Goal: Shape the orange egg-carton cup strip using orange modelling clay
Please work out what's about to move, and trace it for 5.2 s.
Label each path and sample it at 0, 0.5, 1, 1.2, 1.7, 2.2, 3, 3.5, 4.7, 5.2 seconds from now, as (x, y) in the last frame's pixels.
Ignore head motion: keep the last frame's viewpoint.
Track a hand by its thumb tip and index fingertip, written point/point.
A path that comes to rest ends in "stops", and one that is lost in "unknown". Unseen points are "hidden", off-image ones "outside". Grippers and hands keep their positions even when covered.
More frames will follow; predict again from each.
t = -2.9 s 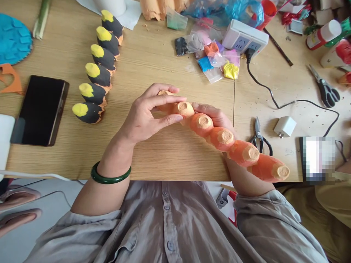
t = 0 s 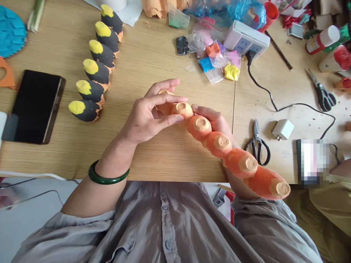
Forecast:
orange egg-carton cup strip with clay coating: (211, 137) (205, 135) (211, 130) (208, 131) (203, 133) (206, 131) (206, 131) (202, 134) (199, 134) (197, 133)
left hand: (184, 125)/(185, 100) (188, 120)/(183, 103) (177, 116)/(174, 75) (179, 113)/(175, 74) (185, 105)/(175, 79) (191, 110)/(188, 100) (185, 109)/(186, 104) (182, 96)/(179, 104) (179, 87)/(178, 100) (189, 103)/(174, 96)
right hand: (187, 97)/(190, 119) (184, 98)/(188, 116) (194, 92)/(186, 115) (190, 92)/(189, 115) (188, 95)/(191, 110) (195, 89)/(197, 110) (195, 90)/(194, 109) (192, 90)/(192, 110) (188, 96)/(190, 111) (189, 94)/(192, 110)

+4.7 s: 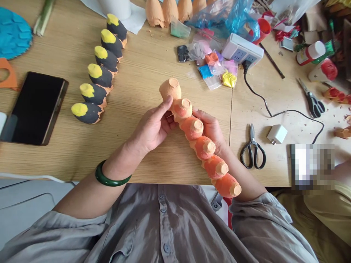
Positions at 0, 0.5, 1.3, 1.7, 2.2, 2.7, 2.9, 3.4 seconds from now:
orange egg-carton cup strip with clay coating: (198, 137) (196, 136) (169, 133) (145, 117) (158, 125) (168, 131) stops
left hand: (180, 92)/(178, 104) (189, 108)/(174, 100) (186, 106)/(172, 88) (149, 71)/(143, 81) (163, 90)/(158, 87) (176, 107)/(170, 95) (175, 108)/(170, 95) (173, 94)/(163, 84)
right hand: (188, 101)/(190, 115) (190, 99)/(192, 114) (180, 109)/(178, 104) (161, 149)/(149, 139) (171, 90)/(162, 79) (223, 43)/(202, 54) (234, 52)/(203, 59) (246, 80)/(222, 83)

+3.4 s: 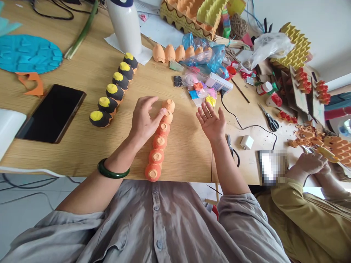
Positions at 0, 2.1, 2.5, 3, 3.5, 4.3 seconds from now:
small clear bag of orange clay: (199, 87) (199, 87) (199, 87) (199, 87) (203, 81) (177, 110)
left hand: (170, 109)/(162, 102) (160, 104)/(163, 97) (159, 108)/(161, 102) (163, 110)/(165, 103) (161, 107)/(163, 101) (180, 121)/(181, 117)
right hand: (220, 104)/(205, 104) (216, 213)/(213, 215) (215, 119)/(211, 118) (203, 100)/(200, 94) (214, 85)/(209, 86) (180, 122)/(178, 121)

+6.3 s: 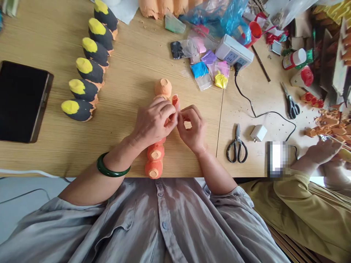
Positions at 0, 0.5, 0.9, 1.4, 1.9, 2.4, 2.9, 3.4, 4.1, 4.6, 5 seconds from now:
small clear bag of orange clay: (175, 103) (172, 107) (173, 107) (180, 109) (183, 110) (179, 106) (177, 106) (175, 108) (176, 116) (174, 108) (173, 107)
left hand: (173, 111)/(170, 120) (173, 111)/(170, 120) (171, 112)/(170, 121) (184, 117)/(179, 89) (177, 117)/(185, 99) (174, 113)/(185, 98) (175, 102)/(177, 98) (176, 101)/(173, 108) (176, 111)/(171, 119) (172, 100)/(169, 111) (171, 96)/(167, 106)
right hand: (179, 113)/(179, 122) (181, 108)/(187, 119) (181, 113)/(179, 110) (185, 108)/(182, 105) (191, 109)/(195, 106) (190, 109)/(184, 104) (188, 111)/(181, 103) (179, 115)/(176, 103) (176, 115)/(177, 117) (178, 113)/(179, 108) (181, 110)/(183, 114)

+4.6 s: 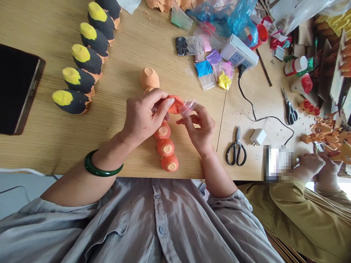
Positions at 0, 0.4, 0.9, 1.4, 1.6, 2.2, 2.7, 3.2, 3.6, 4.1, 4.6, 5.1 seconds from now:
small clear bag of orange clay: (178, 106) (177, 105) (182, 105) (182, 102) (181, 102) (182, 104) (182, 103) (180, 104) (179, 106) (180, 105) (177, 100) (175, 98)
small lump of orange clay: hidden hidden (204, 104) (213, 104) (211, 105) hidden hidden (205, 122) (202, 122) (202, 114) (202, 107) (209, 107)
left hand: (176, 97)/(171, 109) (175, 92)/(169, 103) (177, 98)/(171, 108) (176, 96)/(171, 108) (177, 96)/(170, 108) (175, 98)/(171, 108) (174, 101)/(171, 105) (174, 97)/(171, 105) (177, 98)/(174, 108) (176, 98)/(170, 107) (173, 90)/(170, 101) (173, 90)/(169, 99)
right hand: (180, 111)/(181, 106) (185, 109)/(185, 113) (203, 101)/(197, 104) (224, 94)/(205, 101) (217, 95)/(205, 98) (210, 94)/(201, 96) (201, 97)/(196, 105) (184, 113)/(182, 108) (185, 110)/(184, 113) (191, 102)/(192, 111) (210, 88)/(201, 101) (214, 89)/(204, 109)

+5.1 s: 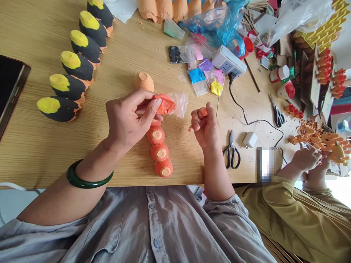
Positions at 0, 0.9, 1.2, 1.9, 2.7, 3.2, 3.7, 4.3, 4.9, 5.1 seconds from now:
small clear bag of orange clay: (169, 104) (173, 109) (174, 111) (171, 114) (166, 123) (165, 122) (167, 126) (203, 88) (202, 62) (202, 62)
small lump of orange clay: (203, 113) (201, 125) hidden hidden hidden hidden hidden hidden (196, 100) (186, 108)
left hand: (167, 97)/(163, 105) (168, 103)/(165, 110) (168, 105)/(168, 111) (173, 111)/(170, 113) (175, 114)/(170, 120) (173, 105)/(165, 119) (173, 115)/(172, 126) (151, 93)/(153, 81) (153, 87)/(160, 87) (141, 78)/(155, 85)
right hand: (207, 95)/(198, 114) (203, 95)/(194, 110) (184, 107)/(188, 124) (180, 111)/(182, 126) (166, 126)/(172, 134) (169, 123)/(175, 134) (167, 127)/(173, 134) (208, 83)/(214, 101) (190, 100)/(198, 95) (182, 95)/(185, 99)

